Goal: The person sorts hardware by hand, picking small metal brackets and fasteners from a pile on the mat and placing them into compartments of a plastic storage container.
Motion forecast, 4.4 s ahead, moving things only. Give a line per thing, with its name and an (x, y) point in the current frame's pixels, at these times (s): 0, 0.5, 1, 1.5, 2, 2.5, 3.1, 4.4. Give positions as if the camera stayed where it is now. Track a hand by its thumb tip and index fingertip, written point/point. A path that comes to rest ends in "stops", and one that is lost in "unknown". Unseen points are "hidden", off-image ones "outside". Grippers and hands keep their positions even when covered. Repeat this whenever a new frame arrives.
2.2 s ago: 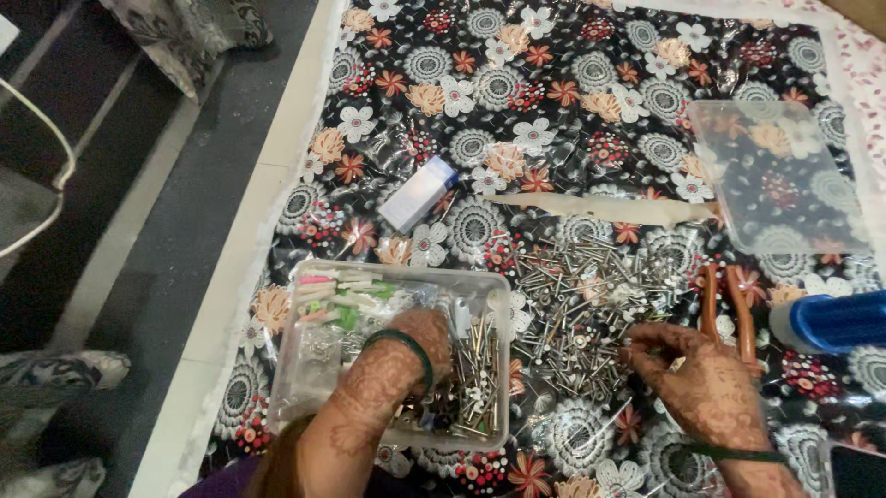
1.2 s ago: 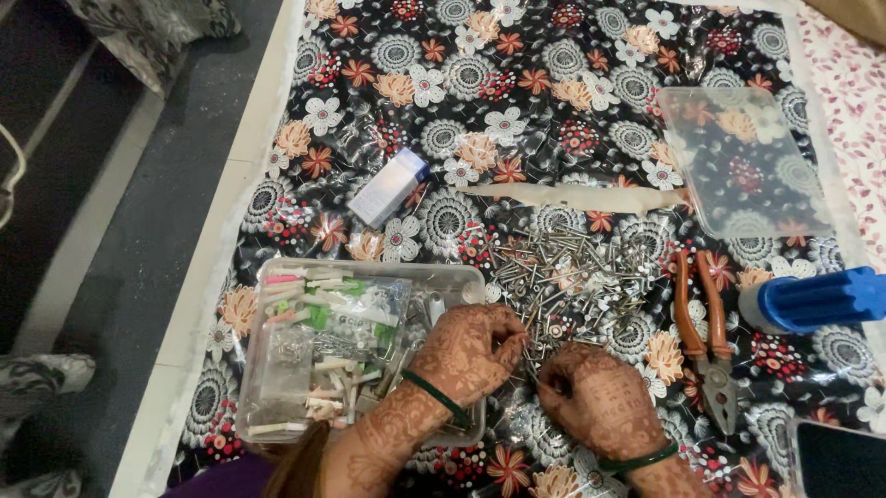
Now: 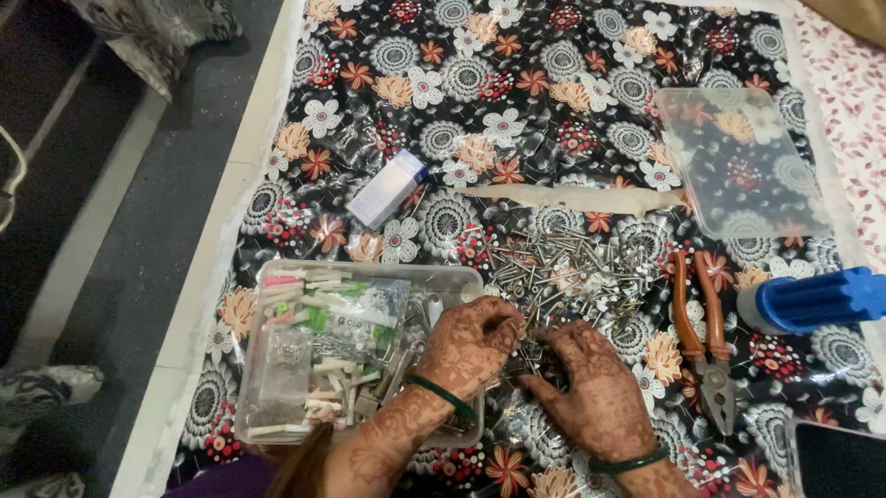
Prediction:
handful of silver screws: hidden hidden hidden hidden hidden (514, 345) (530, 359) (512, 352)
left hand: (511, 328)/(518, 324) (517, 337)/(529, 323) (515, 337)/(536, 325) (513, 319)/(530, 321) (511, 317)/(528, 314) (516, 318)/(531, 319) (522, 336)/(540, 339) (515, 316)/(531, 333)
right hand: (527, 380)/(538, 332) (544, 355)/(547, 342) (574, 342)/(573, 346) (553, 360)/(567, 328) (560, 355)/(571, 347) (575, 334)/(571, 323) (559, 352)/(563, 345) (587, 359)/(595, 352)

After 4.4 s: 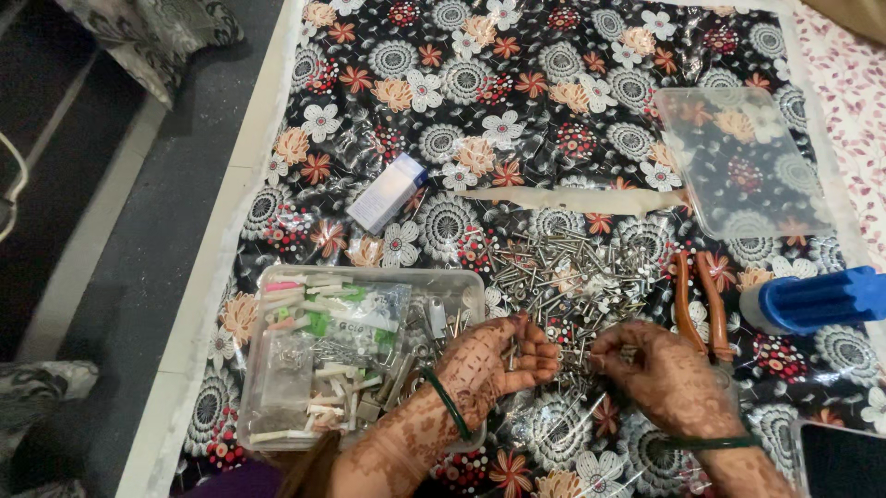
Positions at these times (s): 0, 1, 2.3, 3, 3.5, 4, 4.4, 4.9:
left hand: (516, 317)/(533, 335) (507, 322)/(530, 330) (508, 321)/(522, 337) (507, 326)/(528, 335) (513, 331)/(534, 341) (495, 323)/(514, 329) (499, 325)/(518, 333) (504, 324)/(525, 336)
right hand: (588, 361)/(597, 354) (565, 366)/(579, 352) (555, 369)/(558, 347) (584, 346)/(571, 341) (543, 370)/(548, 346) (589, 373)/(600, 338) (567, 383)/(577, 366) (577, 360)/(584, 355)

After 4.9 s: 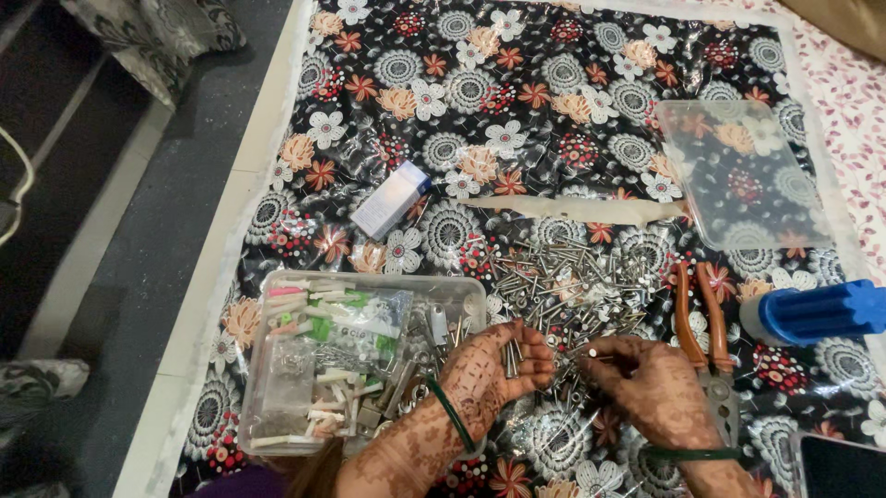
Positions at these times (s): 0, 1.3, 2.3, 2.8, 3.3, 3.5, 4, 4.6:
left hand: (510, 327)/(532, 340) (522, 330)/(544, 343) (497, 323)/(513, 323) (503, 322)/(527, 332) stops
right hand: (583, 365)/(590, 360) (583, 352)/(588, 332) (559, 368)/(571, 361) (581, 357)/(585, 348) (590, 353)/(589, 335) (589, 352)/(593, 340) (563, 391)/(568, 357) (580, 354)/(583, 357)

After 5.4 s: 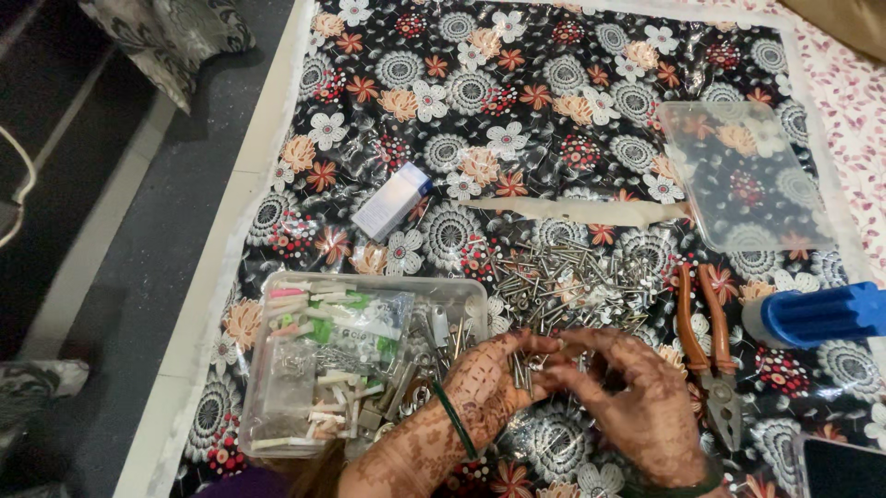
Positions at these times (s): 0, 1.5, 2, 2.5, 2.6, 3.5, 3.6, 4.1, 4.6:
handful of silver screws: (523, 371) (521, 364) (527, 369) (518, 371) (510, 367) (508, 357) stops
left hand: (525, 335)/(547, 349) (516, 326)/(537, 340) (517, 332)/(535, 338) (523, 330)/(538, 352) (516, 322)/(530, 345) (504, 322)/(529, 334) (509, 323)/(534, 334) (505, 320)/(532, 334) (510, 317)/(527, 333)
right hand: (556, 371)/(565, 331) (561, 369)/(555, 351) (565, 365)/(548, 349) (604, 336)/(599, 328) (579, 377)/(588, 349) (584, 346)/(585, 346) (578, 356)/(569, 337) (574, 396)/(583, 369) (580, 364)/(587, 349)

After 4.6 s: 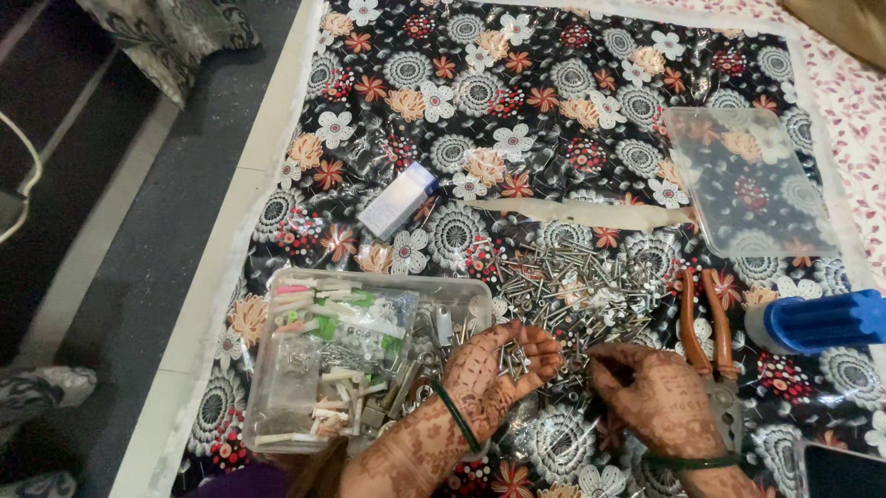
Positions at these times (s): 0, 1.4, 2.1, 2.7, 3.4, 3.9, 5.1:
handful of silver screws: (514, 360) (530, 369) (501, 341) (524, 359) (502, 338) (514, 346) (504, 339)
left hand: (515, 319)/(533, 335) (523, 336)/(550, 348) (495, 306)/(510, 315) (511, 323)/(527, 330) (493, 305)/(506, 309) (508, 316)/(530, 322) (492, 308)/(519, 314)
right hand: (585, 367)/(592, 352) (589, 356)/(580, 335) (557, 376)/(561, 368) (569, 367)/(579, 348) (562, 381)/(569, 374) (583, 358)/(586, 339) (589, 348)/(592, 337)

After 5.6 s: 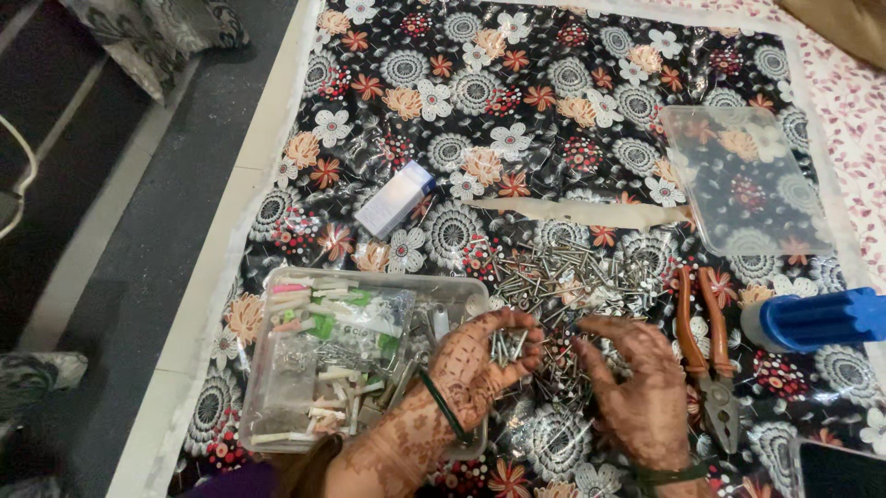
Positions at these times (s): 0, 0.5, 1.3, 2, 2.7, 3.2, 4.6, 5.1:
handful of silver screws: (508, 346) (495, 335) (502, 339) (517, 359) (457, 389) (456, 402) (457, 415) (459, 420)
left hand: (498, 314)/(521, 322) (491, 306)/(513, 310) (494, 309)/(522, 313) (514, 326)/(534, 330) (470, 363)/(462, 378) (455, 390)/(453, 391) (443, 416)/(434, 397) (478, 385)/(478, 400)
right hand: (575, 344)/(582, 324) (549, 375)/(550, 355) (545, 375)/(546, 357) (543, 376)/(537, 348) (593, 340)/(593, 315) (602, 335)/(602, 311) (558, 384)/(565, 357) (561, 385)/(570, 360)

